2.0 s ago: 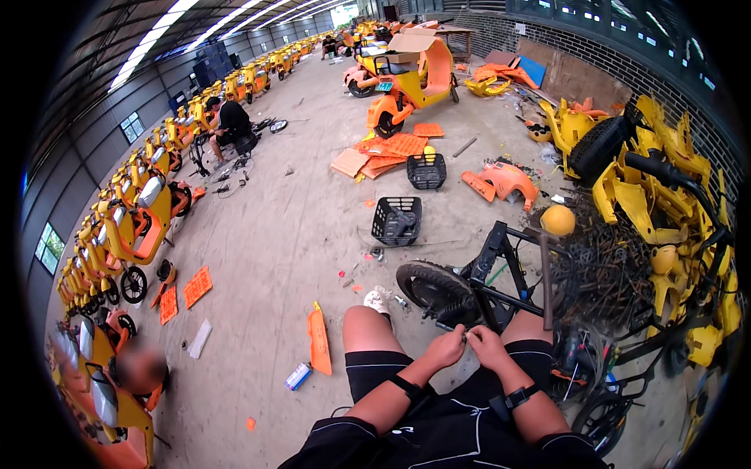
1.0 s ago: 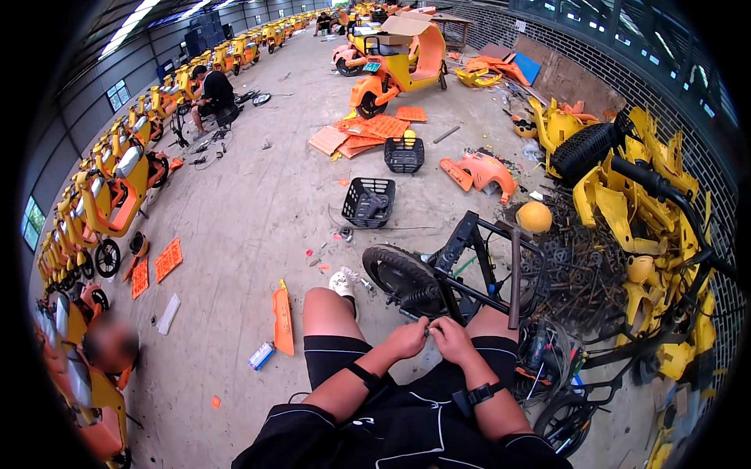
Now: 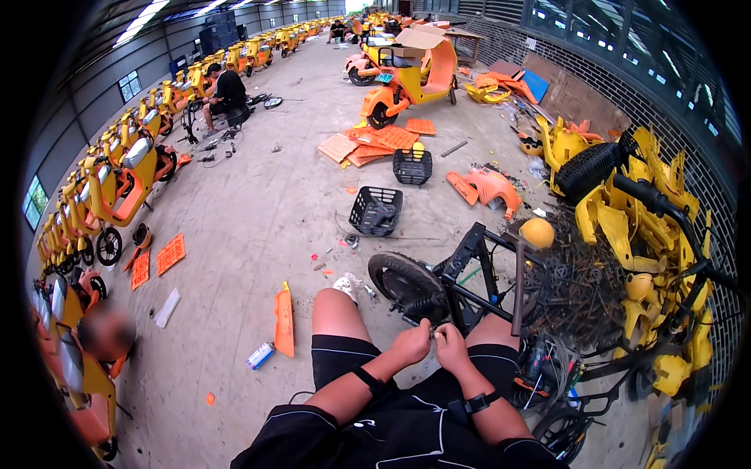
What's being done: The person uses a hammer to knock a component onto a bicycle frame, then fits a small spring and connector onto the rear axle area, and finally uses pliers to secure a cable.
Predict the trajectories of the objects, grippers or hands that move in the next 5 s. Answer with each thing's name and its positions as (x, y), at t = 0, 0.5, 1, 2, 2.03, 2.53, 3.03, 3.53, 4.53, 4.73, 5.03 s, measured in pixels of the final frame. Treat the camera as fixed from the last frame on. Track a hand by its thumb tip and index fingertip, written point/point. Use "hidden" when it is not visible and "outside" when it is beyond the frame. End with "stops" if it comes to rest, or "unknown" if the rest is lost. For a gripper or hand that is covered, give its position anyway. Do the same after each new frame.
left hand: (428, 336)/(423, 329) (429, 333)/(423, 329) (427, 333)/(421, 327) (427, 338)/(422, 331) (427, 339)/(423, 332) (424, 341)/(421, 333) (422, 342)/(420, 335) (423, 342)/(421, 334) (429, 343)/(428, 335) (429, 340)/(428, 333) (438, 343)/(437, 337)

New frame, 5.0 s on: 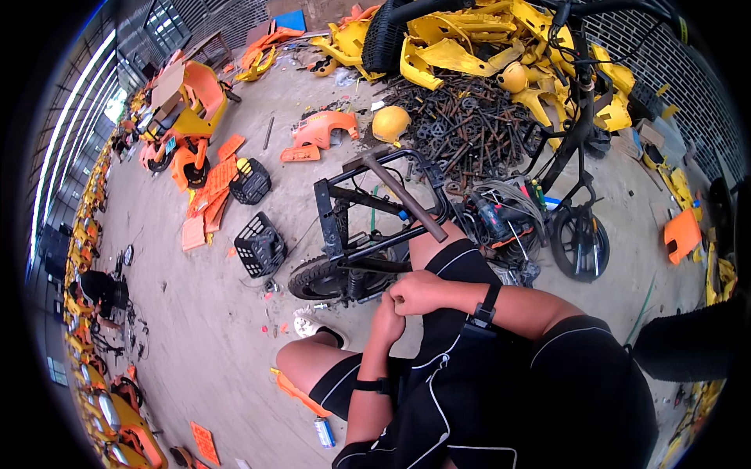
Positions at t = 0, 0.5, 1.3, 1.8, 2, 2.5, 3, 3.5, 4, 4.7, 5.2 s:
small black connector with thin cable: hidden (371, 308) (351, 331) (361, 328) (360, 326) (345, 318) (351, 315) (354, 312) (367, 311) (384, 308) (387, 299)
small silver metal piece: hidden hidden (375, 297) (371, 301) (370, 302) (329, 229) (333, 223) hidden hidden hidden hidden
left hand: (400, 301)/(395, 295) (378, 296)/(369, 292) (366, 302)/(376, 300) (375, 304)/(379, 303) (367, 304)/(369, 301) (348, 304)/(348, 301) (354, 302)/(352, 298) (359, 302)/(357, 300) (379, 306)/(372, 298) (389, 311)/(379, 308) (390, 304)/(385, 300)
right hand: (399, 307)/(404, 302) (387, 306)/(386, 295) (381, 305)/(366, 284) (385, 302)/(381, 295) (377, 300)/(375, 294) (334, 228)/(335, 226) (337, 224)/(337, 221) (342, 229)/(340, 215) (374, 318)/(366, 310) (386, 311)/(385, 310) (390, 291)/(392, 289)

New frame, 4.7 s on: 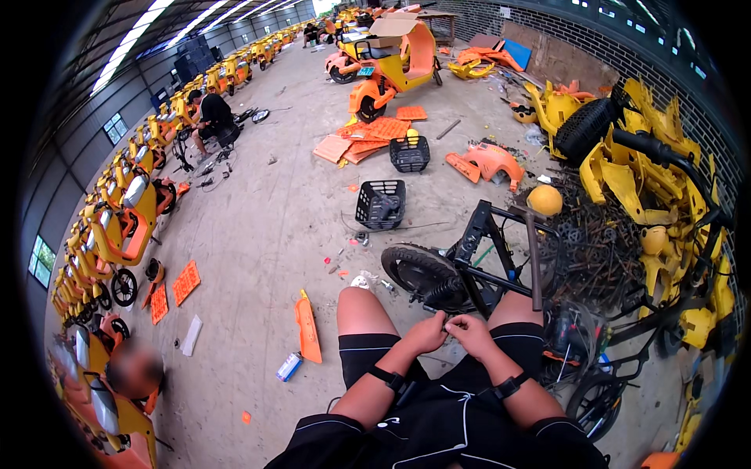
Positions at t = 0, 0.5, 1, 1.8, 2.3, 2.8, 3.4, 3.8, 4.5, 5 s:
small black connector with thin cable: (446, 324) (456, 319) (455, 319) (456, 317) (457, 316) (458, 318) (457, 317) (455, 309) stops
left hand: (447, 330)/(441, 322) (455, 324)/(452, 319) (453, 324)/(450, 318) (454, 321)/(451, 316) (455, 321)/(453, 314) (455, 322)/(454, 316) (453, 321)/(453, 315) (452, 313)/(453, 306) stops
right hand: (447, 327)/(447, 326) (462, 316)/(465, 316) (463, 316)/(464, 316) (463, 315)/(465, 315) (465, 313)/(467, 313) (464, 315)/(465, 317) (461, 315)/(462, 316) stops

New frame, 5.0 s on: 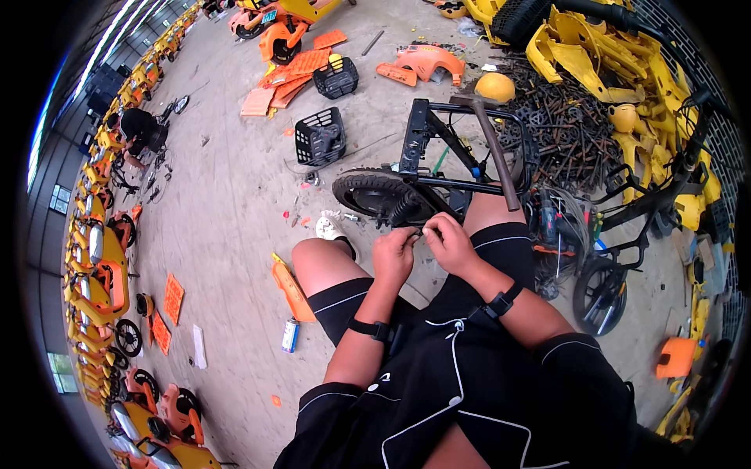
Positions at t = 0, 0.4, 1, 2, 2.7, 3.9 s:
small black connector with thin cable: (419, 232) (418, 232) (410, 235) (409, 226) (411, 226) (380, 234)
pliers with green and yellow handles: (597, 222) (597, 222) (597, 222) (590, 229) hidden (408, 246)
left hand: (414, 237)/(415, 232) (411, 237)/(413, 231) (409, 235)/(409, 229) (411, 232)/(408, 227) (417, 233)/(410, 227) (380, 236)/(382, 235)
right hand: (426, 234)/(429, 230) (426, 233)/(428, 231) (425, 234)/(429, 230) (594, 233)/(601, 233) (601, 218)/(603, 214) (419, 262)/(416, 242)

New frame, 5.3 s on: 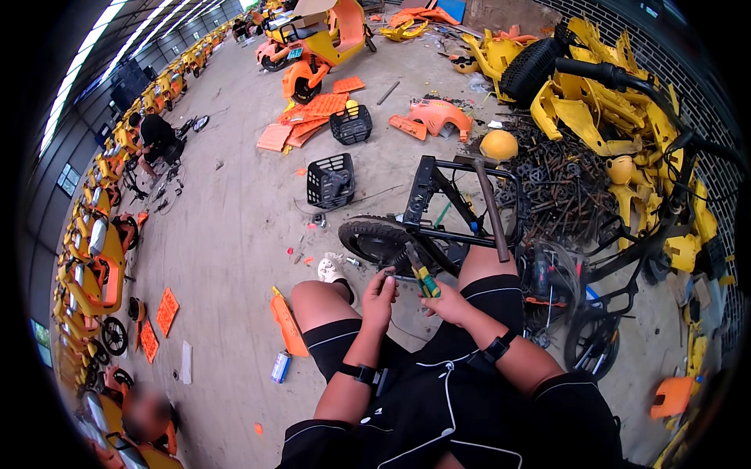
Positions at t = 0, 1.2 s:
right hand: (421, 301)/(420, 284) (443, 292)/(433, 255)

